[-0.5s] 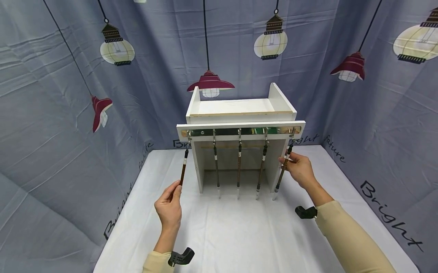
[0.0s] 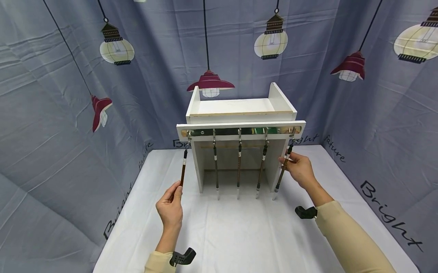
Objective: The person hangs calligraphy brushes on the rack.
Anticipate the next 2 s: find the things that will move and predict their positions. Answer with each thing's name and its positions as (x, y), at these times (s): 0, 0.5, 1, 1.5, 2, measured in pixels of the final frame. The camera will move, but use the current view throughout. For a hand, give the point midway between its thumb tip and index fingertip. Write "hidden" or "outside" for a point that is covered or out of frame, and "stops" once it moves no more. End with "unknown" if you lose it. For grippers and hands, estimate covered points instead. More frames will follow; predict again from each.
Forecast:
left hand: (186, 183) (187, 184) (187, 182) (191, 179) (194, 176)

